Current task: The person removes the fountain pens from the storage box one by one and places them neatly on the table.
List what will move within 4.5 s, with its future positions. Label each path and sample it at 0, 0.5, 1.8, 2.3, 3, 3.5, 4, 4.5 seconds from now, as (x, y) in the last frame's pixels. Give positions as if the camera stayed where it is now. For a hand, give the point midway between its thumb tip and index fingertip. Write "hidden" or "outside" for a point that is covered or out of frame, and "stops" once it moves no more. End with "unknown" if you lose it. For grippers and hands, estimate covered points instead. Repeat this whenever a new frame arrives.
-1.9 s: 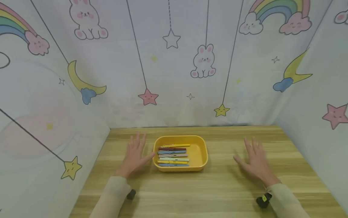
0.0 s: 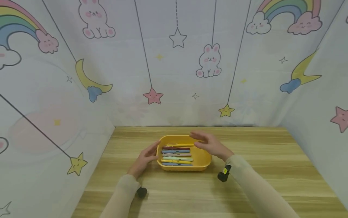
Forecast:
right hand: (189, 137) (183, 141) (182, 145) (183, 145) (181, 146) (183, 145) (185, 143) (186, 140)

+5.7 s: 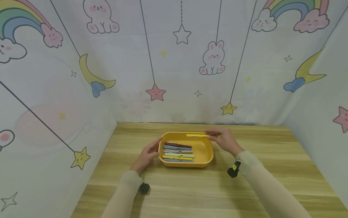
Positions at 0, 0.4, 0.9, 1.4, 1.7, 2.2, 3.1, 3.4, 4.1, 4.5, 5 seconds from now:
yellow fountain pen: (200, 136) (210, 134) (220, 134) (224, 136) (225, 140) (225, 143) stops
right hand: (203, 134) (213, 133) (222, 132) (225, 134) (226, 137) (226, 139) (227, 140) (228, 140) (225, 137) (216, 132) (202, 130)

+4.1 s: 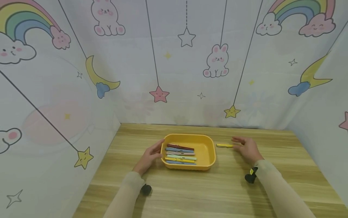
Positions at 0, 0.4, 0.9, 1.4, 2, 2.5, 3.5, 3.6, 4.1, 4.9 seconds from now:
right hand: (228, 140) (219, 135) (205, 133) (192, 136) (185, 141) (184, 145) stops

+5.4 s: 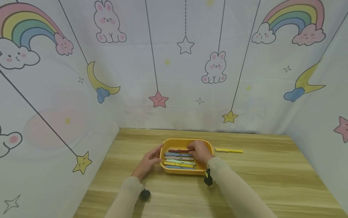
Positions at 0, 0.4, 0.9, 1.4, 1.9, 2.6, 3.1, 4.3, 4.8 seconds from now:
dark red fountain pen: (182, 151) (181, 149) (182, 147) (185, 145) (187, 146) (193, 145) (197, 144) (216, 144) (227, 145)
right hand: (185, 150) (184, 148) (185, 146) (189, 143) (191, 143) (198, 142) (202, 141) (221, 142) (232, 143)

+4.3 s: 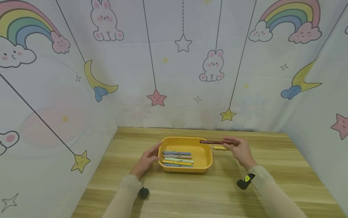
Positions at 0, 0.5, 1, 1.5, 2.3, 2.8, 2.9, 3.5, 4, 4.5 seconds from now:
dark red fountain pen: (214, 142) (225, 143) (229, 150) (229, 153) stops
right hand: (219, 140) (230, 141) (233, 147) (232, 150) (231, 152) (230, 152) (230, 152) (231, 152) (230, 152) (230, 148)

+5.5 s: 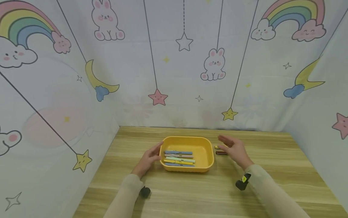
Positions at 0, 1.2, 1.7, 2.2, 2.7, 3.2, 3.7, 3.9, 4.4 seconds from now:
right hand: (214, 139) (187, 141) (183, 143) (182, 146) (182, 149) stops

